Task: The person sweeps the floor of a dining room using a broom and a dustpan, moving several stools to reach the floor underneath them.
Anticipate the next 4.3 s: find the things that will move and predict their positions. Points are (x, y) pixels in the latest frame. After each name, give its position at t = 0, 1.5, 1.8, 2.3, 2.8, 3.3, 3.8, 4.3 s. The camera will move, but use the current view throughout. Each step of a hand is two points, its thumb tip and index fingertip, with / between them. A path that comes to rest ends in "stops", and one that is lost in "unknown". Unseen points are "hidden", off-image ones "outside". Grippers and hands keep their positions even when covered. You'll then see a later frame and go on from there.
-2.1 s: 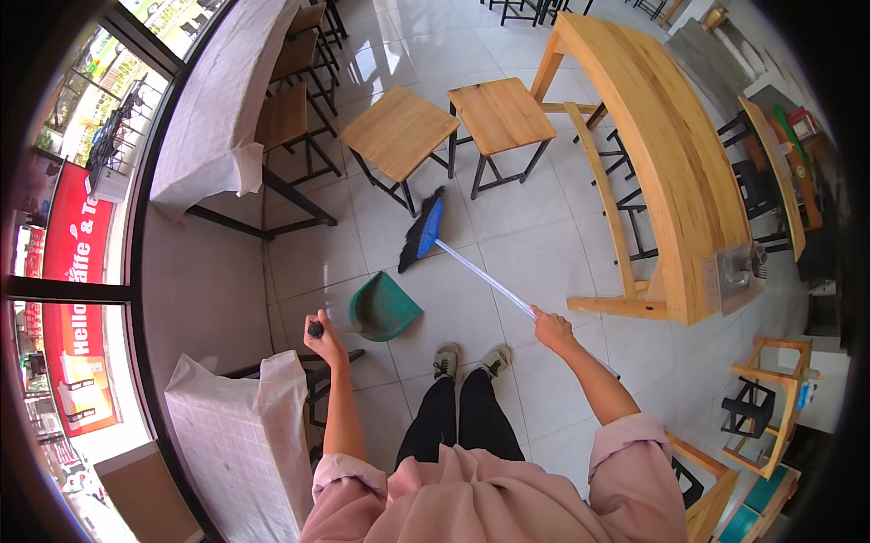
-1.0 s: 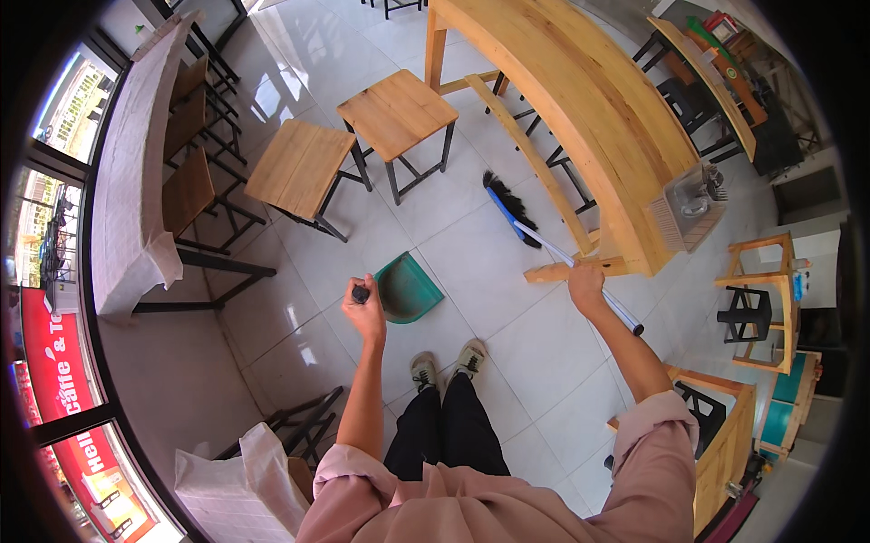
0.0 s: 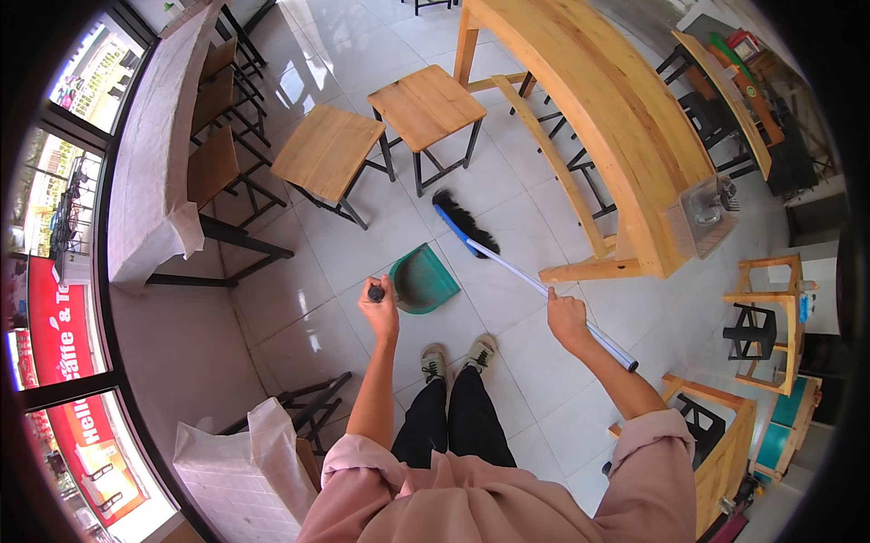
blue broom with black bristles: (470, 243) (418, 271) (389, 251) (402, 285) (319, 292) (446, 290) (474, 239) (433, 296)
green long-handled dustpan: (421, 281) (376, 356) (378, 361) (363, 374) (350, 385) (358, 382) (389, 346) (389, 340)
left hand: (385, 275)/(383, 293) (320, 410)/(334, 419) (325, 414)/(339, 421) (331, 429)/(346, 436) (322, 436)/(335, 443) (322, 406)/(333, 419) (349, 342)/(356, 358) (344, 355)/(349, 370)
right hand: (558, 305)/(554, 285) (534, 248)/(511, 236) (484, 247)/(465, 235) (528, 232)/(504, 224) (410, 277)/(392, 266) (581, 304)/(558, 288) (590, 295)/(586, 276) (550, 346)/(548, 335)

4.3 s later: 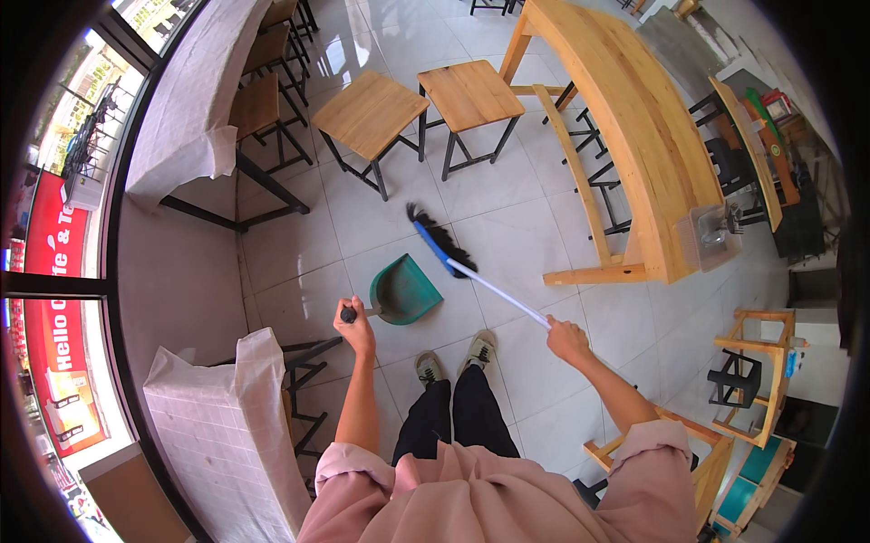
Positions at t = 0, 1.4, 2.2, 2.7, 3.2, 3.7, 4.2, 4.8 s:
blue broom with black bristles: (450, 262) (449, 223) (401, 355) (389, 381) (382, 390) (388, 384) stops
green long-handled dustpan: (402, 291) (399, 305) (393, 419) (400, 447) (392, 437) (392, 443) stops
left hand: (355, 296)/(356, 313) (328, 342)/(329, 353) (327, 491)/(328, 499) (332, 500)/(329, 505) (323, 496)/(317, 502) (321, 504)/(321, 508) (322, 507)/(321, 512) (321, 524)/(316, 530)
right hand: (554, 331)/(553, 321) (591, 238)/(590, 239) (373, 378)/(367, 370) (321, 448)/(317, 442) (301, 461)/(291, 467) (302, 452)/(294, 443) (304, 451)/(296, 436) (311, 448)/(297, 426)

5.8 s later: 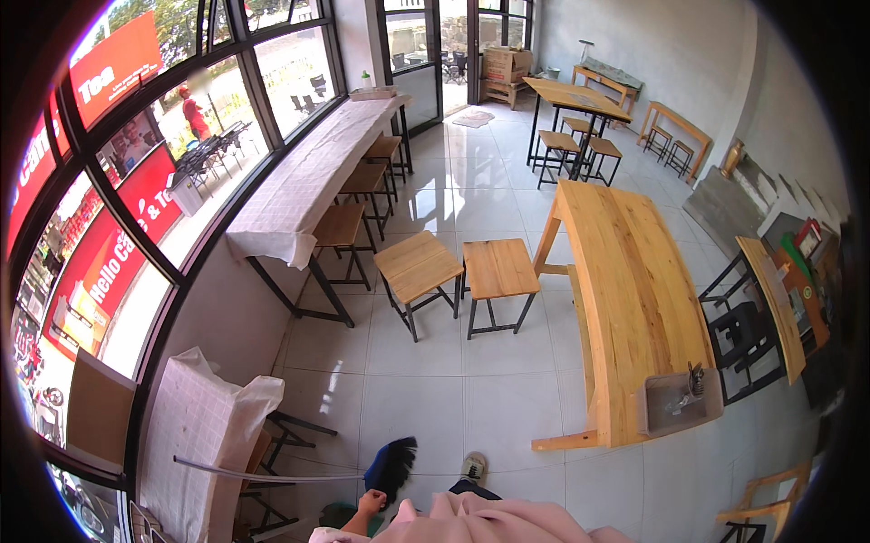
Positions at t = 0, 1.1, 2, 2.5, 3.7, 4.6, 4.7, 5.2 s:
wooden stool with black legs: (499, 267) (512, 267) (548, 273) (554, 280) (561, 273) stops
left hand: (385, 495)/(383, 496) (489, 253)/(487, 244) (533, 262)/(529, 256) (552, 267)/(549, 263) (540, 276)/(536, 263) (400, 292)/(388, 295) (406, 290)/(397, 293) (398, 276)/(391, 273)
right hand: (542, 505)/(541, 511) (523, 306)/(522, 319) (554, 306)/(557, 316) (569, 309)/(576, 319) (548, 311)/(553, 319) (451, 262)/(460, 261) (454, 264)/(462, 265) (457, 257)/(462, 255)

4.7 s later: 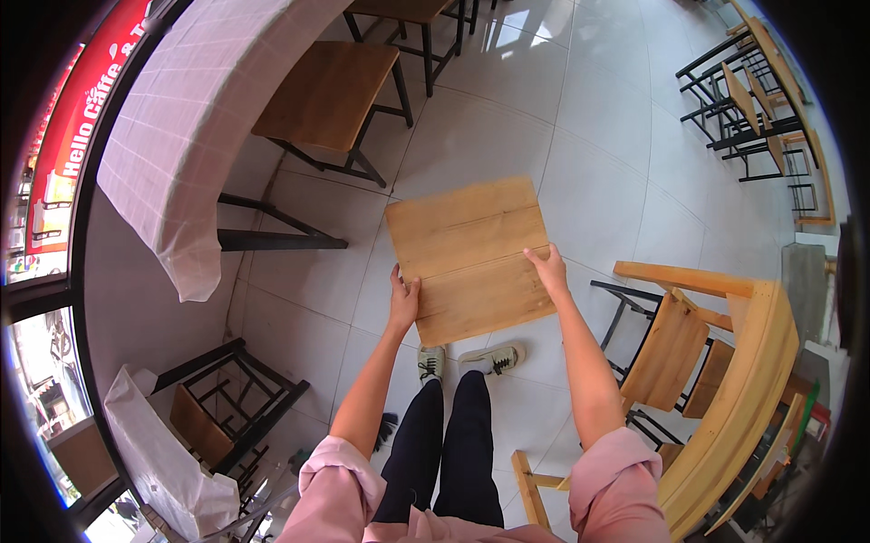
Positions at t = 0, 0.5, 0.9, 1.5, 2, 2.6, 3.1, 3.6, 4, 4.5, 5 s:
wooden stool with black legs: (472, 261) (471, 265) (538, 336) (566, 467) (569, 471) (572, 469) (575, 462) (577, 459) (577, 459) (578, 458) (595, 460)
left hand: (415, 277)/(398, 264) (402, 279)/(389, 254) (454, 307)/(448, 265) (549, 429)/(560, 400) (583, 431)/(601, 416) (601, 436)/(615, 423) (602, 432)/(615, 419) (609, 430)/(620, 418) (610, 426)/(618, 415) (611, 421)/(624, 409) (330, 341)/(321, 330)
right hand: (525, 250)/(537, 246) (540, 271)/(550, 256) (586, 361)/(596, 345) (559, 487)/(569, 478) (536, 498)/(539, 494) (543, 492)/(541, 491) (550, 487)/(545, 488) (556, 484)/(552, 486) (556, 485)/(550, 487) (551, 485)/(546, 485) (490, 476)/(481, 481)

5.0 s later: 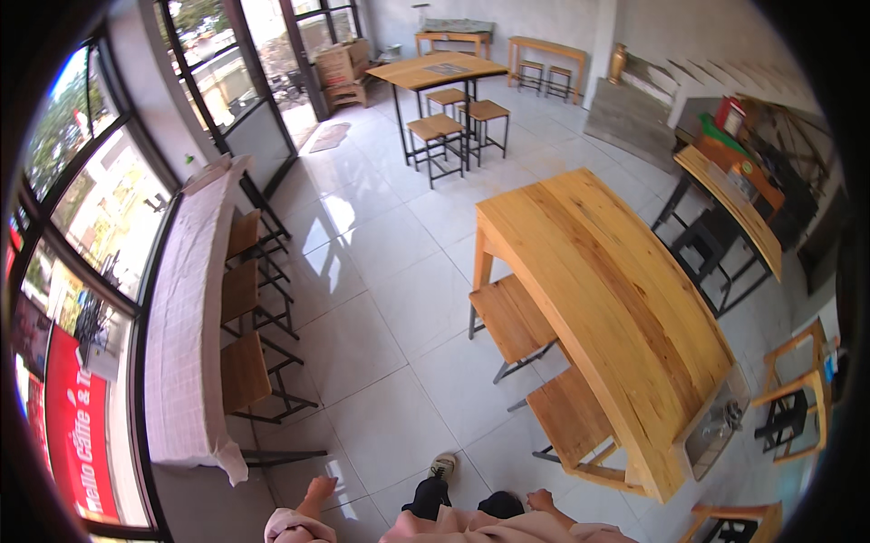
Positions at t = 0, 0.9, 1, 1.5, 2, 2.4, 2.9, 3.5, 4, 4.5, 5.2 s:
blue broom with black bristles: outside outside outside outside outside outside outside (397, 539) (480, 539) (417, 483) (440, 444)
left hand: (337, 483)/(330, 483) outside outside outside outside outside outside outside outside outside outside
right hand: (528, 493)/(528, 502) (516, 496)/(529, 496) (497, 502)/(509, 502) outside outside outside outside outside outside outside outside

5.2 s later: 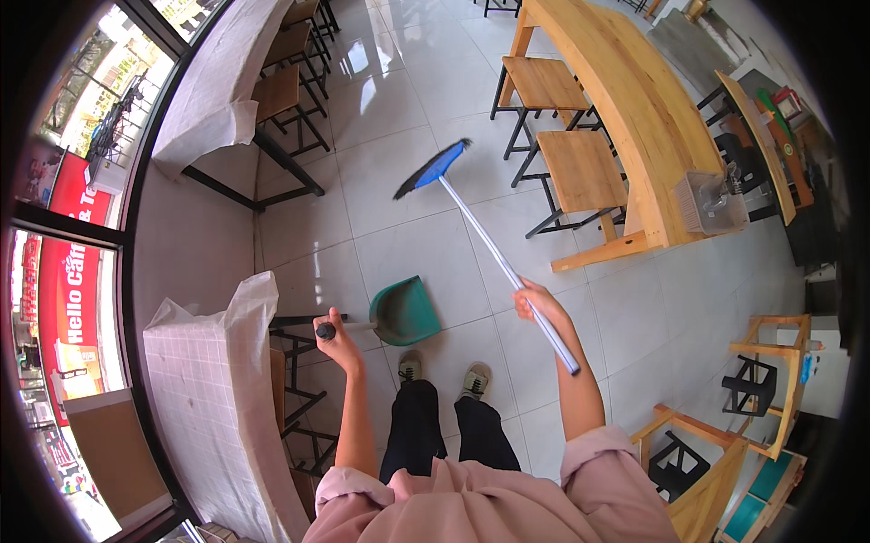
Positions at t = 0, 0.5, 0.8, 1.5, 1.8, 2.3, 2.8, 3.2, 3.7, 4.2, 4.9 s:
blue broom with black bristles: (442, 178) (483, 261) (491, 247) (484, 317) (479, 287) (457, 242) (533, 266) (529, 318) (577, 326) (521, 318) (492, 280)
green long-handled dustpan: (404, 312) (400, 297) (407, 311) (400, 319) (382, 316) (395, 311) (434, 318) (433, 318) (428, 319) (421, 311) (416, 311)
left hand: (331, 309)/(336, 327) (337, 275)/(336, 294) (344, 273)/(340, 293) (354, 293)/(347, 308) (317, 289)/(315, 310) (324, 286)/(321, 307) (362, 280)/(356, 300) (362, 283)/(357, 304) (370, 274)/(363, 294) (385, 270)/(375, 289) (375, 276)/(367, 295)
right hand: (514, 298)/(509, 279) (501, 391)/(503, 383) (498, 401)/(501, 385) (483, 448)/(486, 434) (496, 420)/(500, 395) (472, 365)/(477, 346) (521, 401)/(524, 385) (517, 439)/(520, 430) (586, 461)/(598, 434) (522, 440)/(536, 417) (512, 425)/(524, 396)

